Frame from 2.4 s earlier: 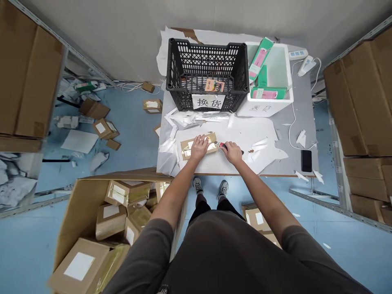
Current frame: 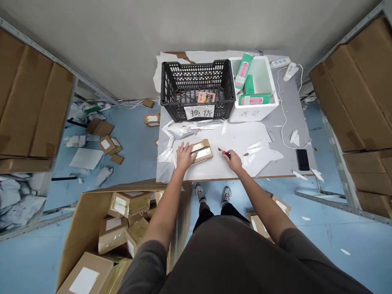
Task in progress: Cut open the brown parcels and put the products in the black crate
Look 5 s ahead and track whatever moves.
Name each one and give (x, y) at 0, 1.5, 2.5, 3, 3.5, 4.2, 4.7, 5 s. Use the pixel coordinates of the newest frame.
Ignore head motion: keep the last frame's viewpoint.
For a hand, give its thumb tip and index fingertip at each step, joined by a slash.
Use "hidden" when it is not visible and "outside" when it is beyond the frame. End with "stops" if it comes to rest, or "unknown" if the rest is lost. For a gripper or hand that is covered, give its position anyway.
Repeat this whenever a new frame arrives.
small brown cardboard parcel: (197, 153) (197, 152) (202, 158) (201, 161) (193, 161) (196, 157) stops
red and black utility knife: (226, 154) hidden (247, 165) (247, 165) (247, 165) (246, 161) (218, 154) (196, 149)
left hand: (197, 153)/(194, 146) (194, 153)/(190, 147) (204, 174)/(198, 162) (195, 171)/(193, 167) (185, 169)/(182, 166) (202, 162)/(190, 152) (198, 160)/(185, 148) (200, 159)/(187, 146)

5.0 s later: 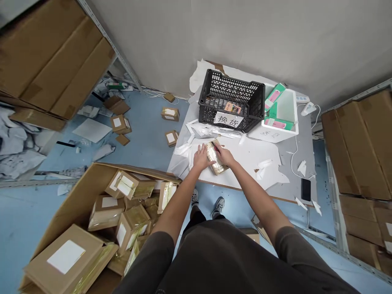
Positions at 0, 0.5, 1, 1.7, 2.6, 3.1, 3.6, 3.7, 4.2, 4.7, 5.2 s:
red and black utility knife: (218, 150) (213, 146) (216, 150) (221, 166) (236, 179) (244, 172) (238, 161) (237, 161) (235, 161) (239, 169) (238, 169)
left hand: (216, 161)/(207, 146) (217, 160)/(209, 146) (214, 162)/(209, 147) (214, 161)/(209, 147) (215, 160)/(211, 147) (219, 168)/(226, 161) (223, 173)/(226, 164) stops
right hand: (217, 152)/(215, 143) (214, 151)/(212, 142) (216, 156)/(214, 148) (222, 173)/(223, 169) (237, 184)/(234, 179) (241, 169)/(239, 166) (230, 162)/(234, 160) (230, 163)/(234, 160) (230, 162)/(232, 160) (237, 167)/(237, 171) (234, 167)/(236, 169)

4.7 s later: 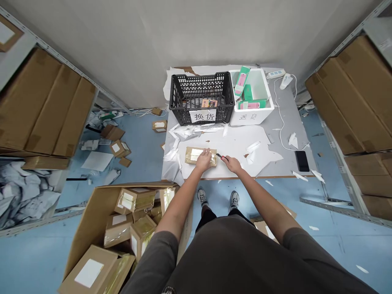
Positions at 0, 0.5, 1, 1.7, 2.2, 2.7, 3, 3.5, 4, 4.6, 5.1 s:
small brown cardboard parcel: (201, 157) (201, 157) (201, 156) (201, 156) (201, 157) (201, 157) (201, 157) (203, 157) (208, 160) (198, 155) (198, 153)
red and black utility knife: (224, 158) (223, 159) (223, 167) (227, 159) (224, 158) (228, 157) (231, 157) (218, 160) (222, 151) (211, 147) (221, 155)
left hand: (209, 166)/(212, 155) (210, 166)/(212, 156) (211, 167)/(213, 156) (209, 156)/(211, 150) (210, 158)/(212, 151) (210, 158)/(212, 152) (210, 157)/(212, 152) (198, 157)/(200, 150) (204, 160)/(201, 152) (204, 167)/(203, 156) (205, 162)/(204, 151)
right hand: (222, 157)/(224, 161) (220, 158)/(224, 160) (220, 164)/(224, 172) (224, 160)/(224, 159) (222, 160)/(222, 159) (223, 158)/(223, 156) (229, 158)/(229, 157) (212, 158)/(217, 160) (215, 152)/(220, 152) (205, 149)/(212, 147) (219, 156)/(222, 159)

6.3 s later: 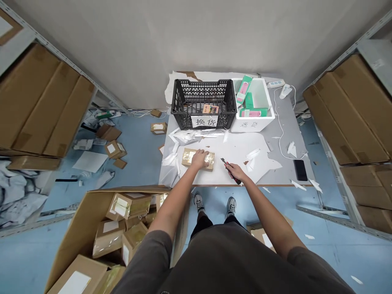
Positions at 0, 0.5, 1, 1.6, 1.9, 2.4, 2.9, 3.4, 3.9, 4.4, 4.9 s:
small brown cardboard parcel: (198, 159) (198, 159) (198, 160) (198, 160) (199, 160) (198, 161) (199, 164) (200, 167) (194, 167) (189, 167) (194, 167)
red and black utility knife: (231, 171) (227, 169) (221, 163) (222, 161) (225, 162) (252, 172) stops
left hand: (207, 164)/(208, 153) (206, 161)/(209, 153) (206, 161)/(209, 154) (206, 161)/(209, 156) (207, 161)/(209, 157) (207, 159)/(207, 156) (206, 160)/(206, 156) (207, 162)/(204, 160) (195, 170)/(191, 161) (179, 171)/(178, 161) (193, 172)/(193, 175)
right hand: (225, 164)/(228, 170) (224, 166)/(225, 171) (219, 166)/(219, 163) (220, 163)/(221, 161) (225, 163)/(226, 162) (255, 164)/(252, 170) (253, 166)/(251, 165) (209, 166)/(215, 167) (199, 157)/(202, 155) (196, 166)/(201, 159) (205, 167)/(209, 163)

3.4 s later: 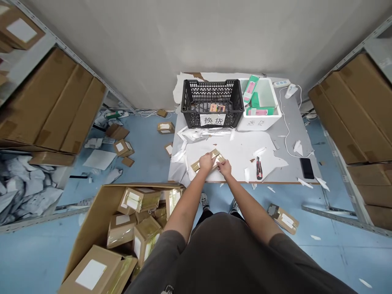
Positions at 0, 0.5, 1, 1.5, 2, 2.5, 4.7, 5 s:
small brown cardboard parcel: (208, 163) (203, 162) (198, 163) (203, 162) stops
left hand: (215, 158)/(212, 156) (203, 165)/(199, 157) (188, 166)/(187, 157) (202, 167)/(201, 170) (204, 186)/(201, 174) (206, 182)/(202, 171) (199, 182)/(201, 178) (199, 182)/(202, 178)
right hand: (217, 162)/(222, 163) (207, 153)/(209, 152) (204, 162)/(208, 155) (214, 162)/(217, 159) (215, 162)/(222, 158) (204, 159)/(201, 155) (197, 166)/(205, 158) (199, 168)/(206, 158)

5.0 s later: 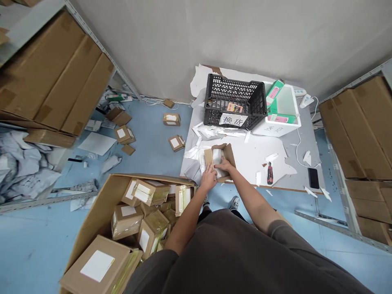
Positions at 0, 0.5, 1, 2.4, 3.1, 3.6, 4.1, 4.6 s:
small brown cardboard parcel: (219, 163) (219, 163) (219, 161) (208, 151) stops
white foam wrapping sheet: (217, 158) (218, 158) hidden (264, 162) (255, 161) (232, 162) (246, 165) (250, 166)
left hand: (215, 181)/(217, 177) (214, 181)/(217, 177) (215, 178)/(214, 164) (263, 165)/(253, 161) (252, 163)/(243, 155) (226, 166)/(224, 164) (248, 171)/(243, 163) (241, 170)/(233, 158)

